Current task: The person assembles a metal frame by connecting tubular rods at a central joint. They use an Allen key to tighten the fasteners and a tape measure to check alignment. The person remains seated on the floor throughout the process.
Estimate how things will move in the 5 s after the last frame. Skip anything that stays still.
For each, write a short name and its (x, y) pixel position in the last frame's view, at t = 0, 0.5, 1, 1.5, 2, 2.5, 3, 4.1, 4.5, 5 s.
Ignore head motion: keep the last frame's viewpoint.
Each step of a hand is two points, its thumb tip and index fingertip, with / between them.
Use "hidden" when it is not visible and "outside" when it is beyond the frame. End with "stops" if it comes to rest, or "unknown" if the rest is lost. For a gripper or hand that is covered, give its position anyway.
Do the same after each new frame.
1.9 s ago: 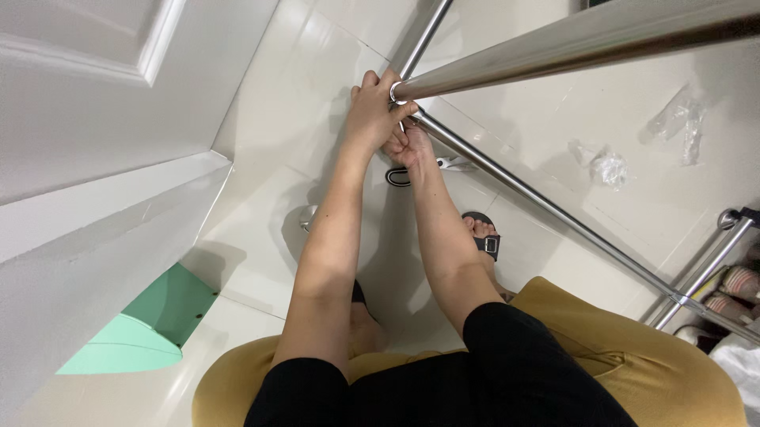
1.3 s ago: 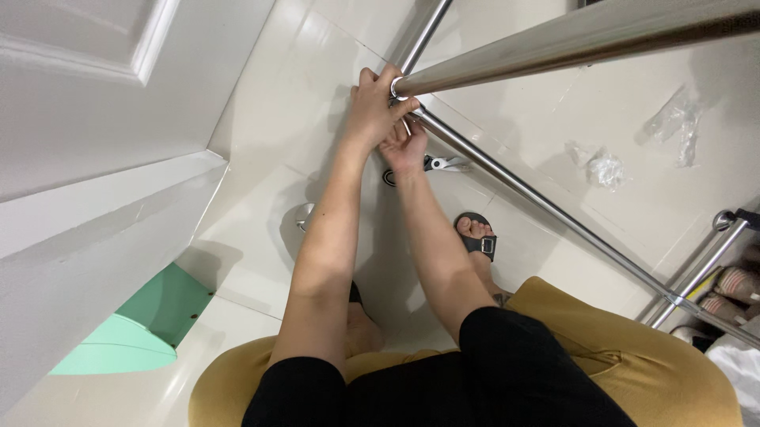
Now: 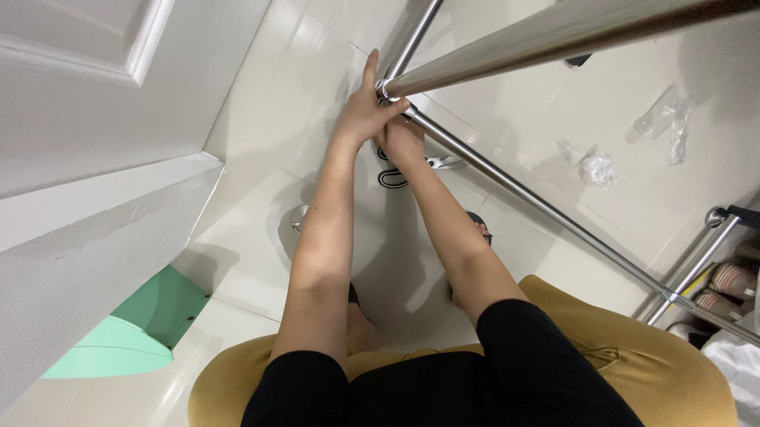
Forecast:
small silver Allen key: hidden (403, 144) (393, 122) (386, 126) hidden hidden hidden hidden hidden hidden
left hand: (410, 104)/(374, 51) (407, 107)/(389, 72) (406, 107)/(388, 81) stops
right hand: (379, 128)/(383, 121) (407, 146)/(404, 137) (388, 124)/(382, 130) (388, 115)/(383, 114) (389, 113)/(387, 112) (385, 111)/(380, 111) (384, 110)/(384, 118) (387, 114)/(389, 116) stops

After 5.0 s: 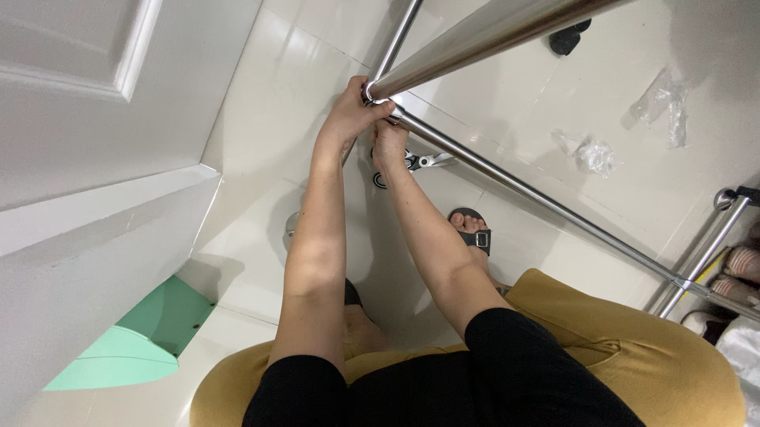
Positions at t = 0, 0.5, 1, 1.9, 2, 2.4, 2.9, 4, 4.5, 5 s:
left hand: (395, 105)/(374, 82) (387, 111)/(370, 77) (361, 105)/(377, 89) (360, 87)/(375, 86) (360, 86)/(376, 87) (361, 75)/(373, 89) (366, 64)/(378, 87) stops
right hand: (375, 115)/(380, 120) (378, 115)/(383, 115) (382, 110)/(378, 116) (389, 131)/(384, 113) (388, 131)/(383, 113) (387, 130)/(377, 117) (392, 128)/(383, 129) (394, 126)/(391, 127) (438, 156)/(430, 159) (376, 99)/(379, 121)

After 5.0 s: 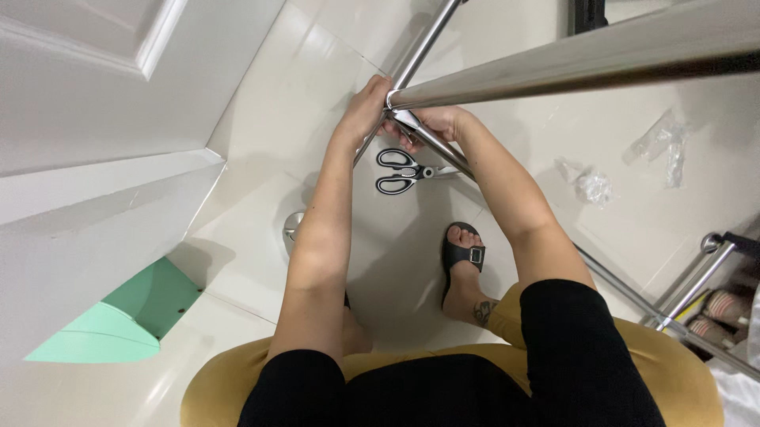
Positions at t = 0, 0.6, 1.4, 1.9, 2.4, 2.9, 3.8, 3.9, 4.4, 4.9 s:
small silver Allen key: hidden hidden hidden hidden hidden hidden (383, 116) (383, 118) (382, 135) hidden
left hand: (387, 78)/(395, 94) (386, 84)/(396, 98) (386, 78)/(397, 94) (383, 77)/(379, 80) (382, 81)/(387, 84) (375, 141)/(375, 97) (379, 127)/(368, 127) (378, 128)/(371, 138) (378, 144)/(375, 141) (379, 134)/(372, 118)
right hand: (390, 107)/(390, 129) (398, 99)/(399, 107) (391, 91)/(383, 93) (391, 91)/(388, 87) (384, 136)/(386, 120) (393, 129)/(380, 111) (396, 135)/(379, 112) (398, 134)/(383, 110) (390, 130)/(387, 110) (377, 137)/(380, 128)

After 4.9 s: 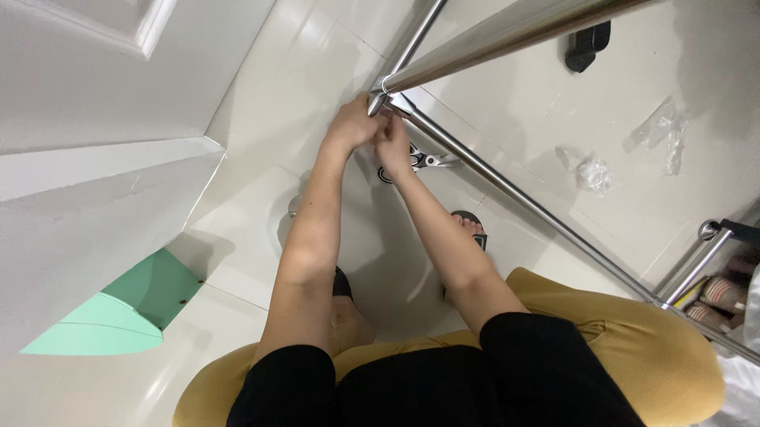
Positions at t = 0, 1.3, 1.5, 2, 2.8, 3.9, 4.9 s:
left hand: (382, 120)/(374, 105) (376, 93)/(388, 94) (376, 94)/(388, 89) (379, 99)/(391, 90) (380, 95)/(391, 92) (378, 97)/(387, 90) (369, 107)/(372, 97)
right hand: (379, 125)/(382, 116) (382, 130)/(378, 115) (397, 122)/(392, 117) (394, 109)/(389, 114) (391, 105)/(384, 107) (386, 107)/(381, 109) (377, 328)/(373, 328)

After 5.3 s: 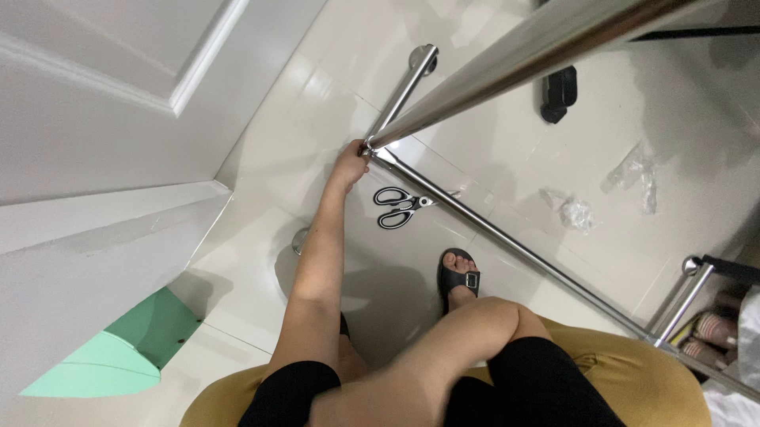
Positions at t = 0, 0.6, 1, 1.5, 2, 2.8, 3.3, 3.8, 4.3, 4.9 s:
small silver Allen key: hidden hidden (417, 149) hidden hidden hidden hidden (399, 193) hidden hidden
left hand: (367, 157)/(369, 146) (349, 160)/(346, 148) (383, 190)/(386, 186) (389, 160)/(392, 152) (394, 156)/(393, 153) (361, 191)/(364, 182) (394, 193)/(402, 185) (378, 184)/(383, 184) (376, 178)/(378, 183) (386, 183)/(389, 179)
right hand: outside (456, 171)/(445, 174) (425, 147)/(424, 144) (405, 153)/(403, 150) (404, 145)/(398, 139) (389, 142)/(397, 147) (405, 195)/(407, 198) (391, 184)/(395, 164) (350, 111)/(371, 120) (382, 112)/(401, 125)

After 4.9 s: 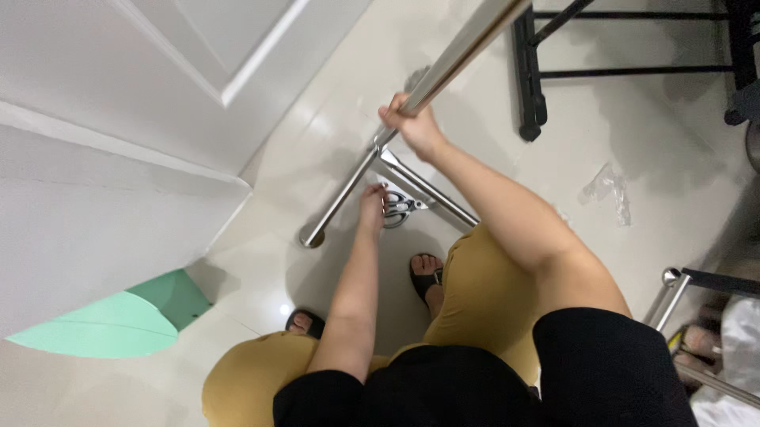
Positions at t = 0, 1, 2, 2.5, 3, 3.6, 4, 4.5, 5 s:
left hand: (383, 188)/(386, 184) (390, 161)/(388, 158) (391, 166)/(390, 159) (386, 170)/(386, 168) (387, 165)/(386, 162) stops
right hand: (380, 110)/(395, 121) (399, 108)/(411, 121) (394, 109)/(405, 122) stops

